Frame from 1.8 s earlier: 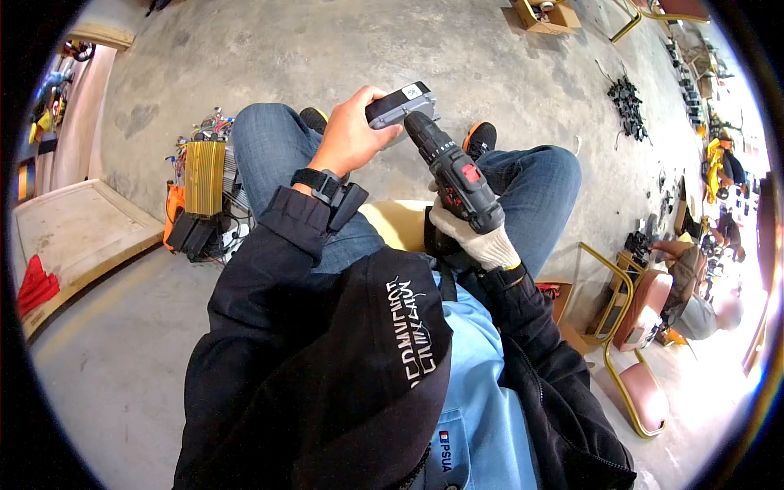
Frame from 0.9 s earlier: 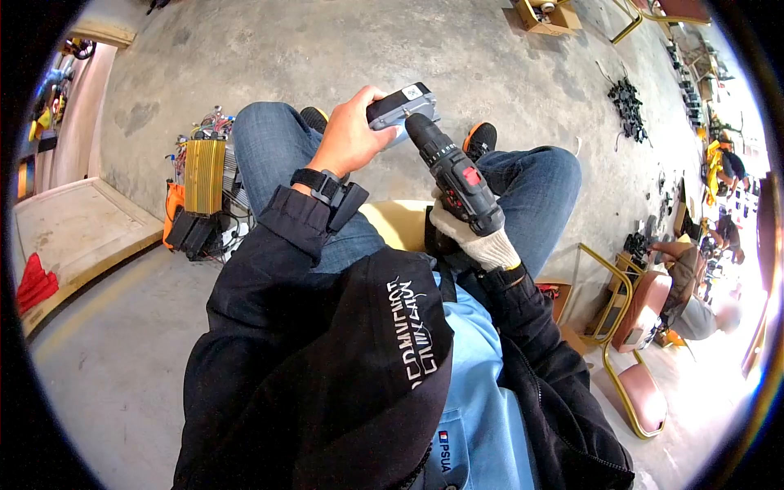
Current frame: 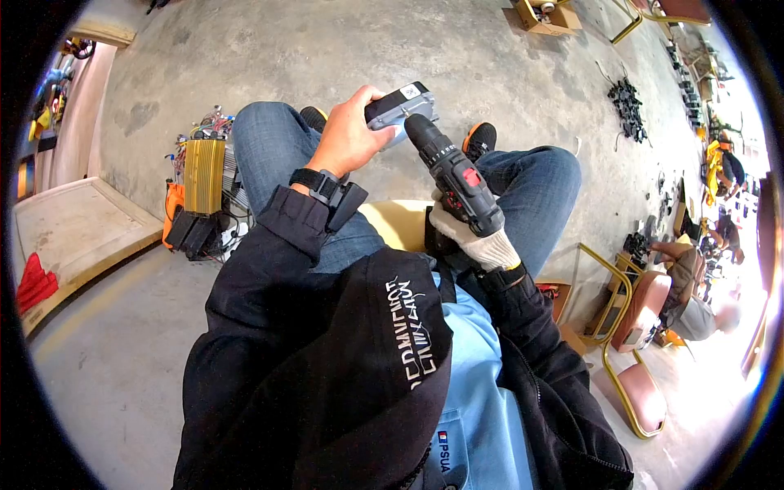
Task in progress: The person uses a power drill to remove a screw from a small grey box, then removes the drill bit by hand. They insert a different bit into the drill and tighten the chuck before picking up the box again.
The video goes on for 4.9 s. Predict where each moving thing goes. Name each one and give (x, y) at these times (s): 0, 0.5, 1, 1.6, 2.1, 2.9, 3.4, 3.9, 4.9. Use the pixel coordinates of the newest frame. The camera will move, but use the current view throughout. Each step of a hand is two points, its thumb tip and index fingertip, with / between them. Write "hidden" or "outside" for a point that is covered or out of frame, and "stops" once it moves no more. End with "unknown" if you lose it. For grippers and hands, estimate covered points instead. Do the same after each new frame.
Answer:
black cordless power drill: (456, 176) (456, 176) (456, 177) (456, 177) (456, 176) (456, 176) (455, 176) (455, 175) (473, 177)

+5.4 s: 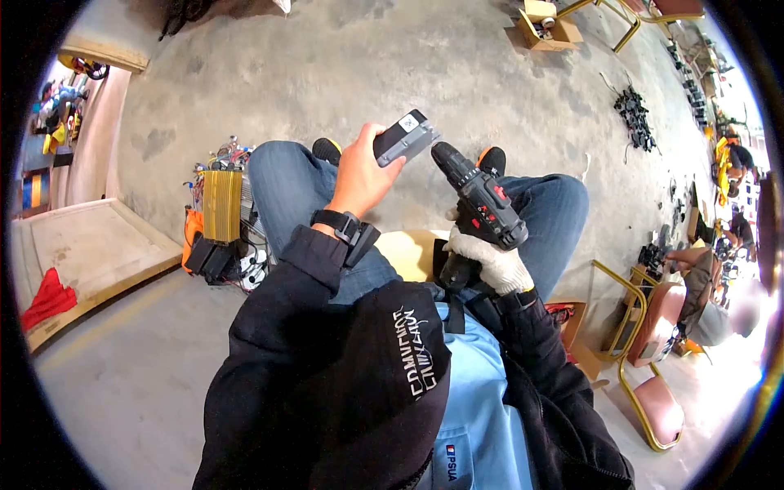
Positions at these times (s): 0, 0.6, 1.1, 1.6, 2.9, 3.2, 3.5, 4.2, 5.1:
black cordless power drill: (481, 202) (499, 200) (501, 199) (502, 190) (456, 205) (471, 215) (478, 215) (464, 255) (458, 261)
small grey box: (405, 138) (408, 123) (403, 159) (412, 184) hidden hidden hidden hidden hidden
left hand: (403, 155)/(386, 129) (409, 140)/(398, 116) (408, 157)/(386, 150) (416, 177)/(400, 167) (435, 190)/(435, 167) (452, 202)/(450, 172) (479, 227)/(484, 195) (439, 188)/(439, 185) (435, 187)/(432, 186)
right hand: (457, 239)/(456, 210) (474, 226)/(476, 207) (488, 215)/(478, 207) (490, 204)/(480, 200) (490, 221)/(487, 193) (501, 220)/(498, 200) (467, 230)/(483, 197) (444, 232)/(459, 221) (434, 224)/(448, 211)

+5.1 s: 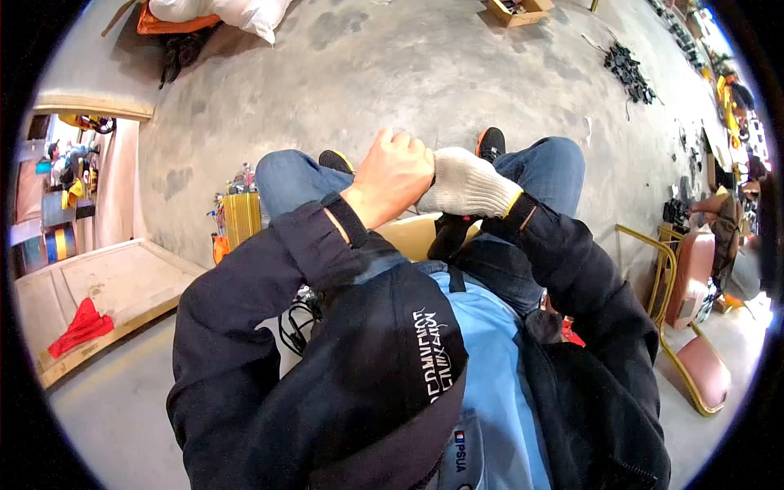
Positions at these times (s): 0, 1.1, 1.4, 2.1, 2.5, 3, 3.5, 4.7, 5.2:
black cordless power drill: (451, 229) (425, 186) (443, 238) (437, 235) (430, 222) (422, 203) (399, 151) (407, 153) (421, 152)
left hand: (414, 164)/(412, 163) (420, 198)/(428, 170) (426, 183)/(420, 167) (426, 182)/(413, 168) (415, 175)/(410, 165) (409, 151)/(397, 148) (396, 136)/(397, 138) (415, 148)/(401, 145) (416, 150)/(414, 139)
right hand: (420, 197)/(433, 185) (411, 203)/(430, 183) (411, 197)/(426, 184) (411, 193)/(420, 173) (401, 189)/(424, 174) (390, 171)/(405, 158) (381, 173)/(401, 160) (404, 173)/(405, 154) (417, 172)/(421, 152)

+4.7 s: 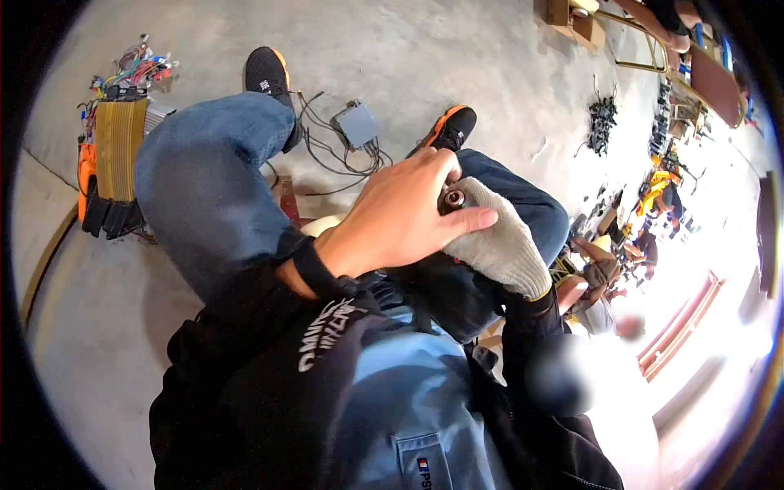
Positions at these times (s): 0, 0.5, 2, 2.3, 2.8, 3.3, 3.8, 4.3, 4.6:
black cordless power drill: (452, 203) (473, 217) (495, 265) (494, 296) (490, 300) (487, 300) (497, 311) (494, 304) (494, 300)
small metal screwdriver bit: hidden hidden hidden (484, 276) (486, 311) stops
left hand: (476, 219)/(446, 181) (481, 231)/(472, 193) (486, 191)/(484, 202) (491, 272)/(491, 267) (481, 311)/(486, 301) (482, 311)/(489, 304) stops
right hand: (437, 231)/(441, 191) (452, 237)/(458, 195) (474, 279)/(486, 243) (472, 306)/(491, 274) (468, 309)/(491, 279) (465, 309)/(491, 279) (483, 324)/(501, 283) (481, 318)/(495, 273) (480, 317)/(495, 275)

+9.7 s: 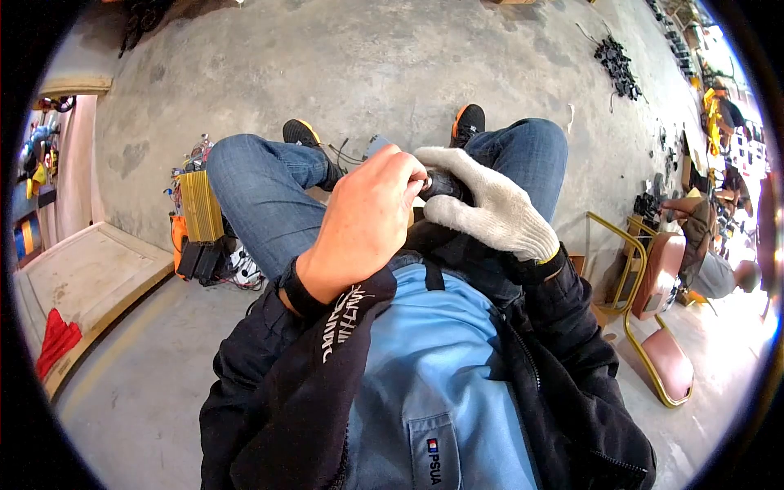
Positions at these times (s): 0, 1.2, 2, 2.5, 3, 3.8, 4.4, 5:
right hand: (428, 207)/(429, 160) (431, 201)/(422, 181) (431, 202)/(418, 165) (431, 208)/(425, 173) (432, 207)/(419, 179) (433, 212)/(423, 172) (430, 211)/(421, 179) (435, 211)/(423, 184)

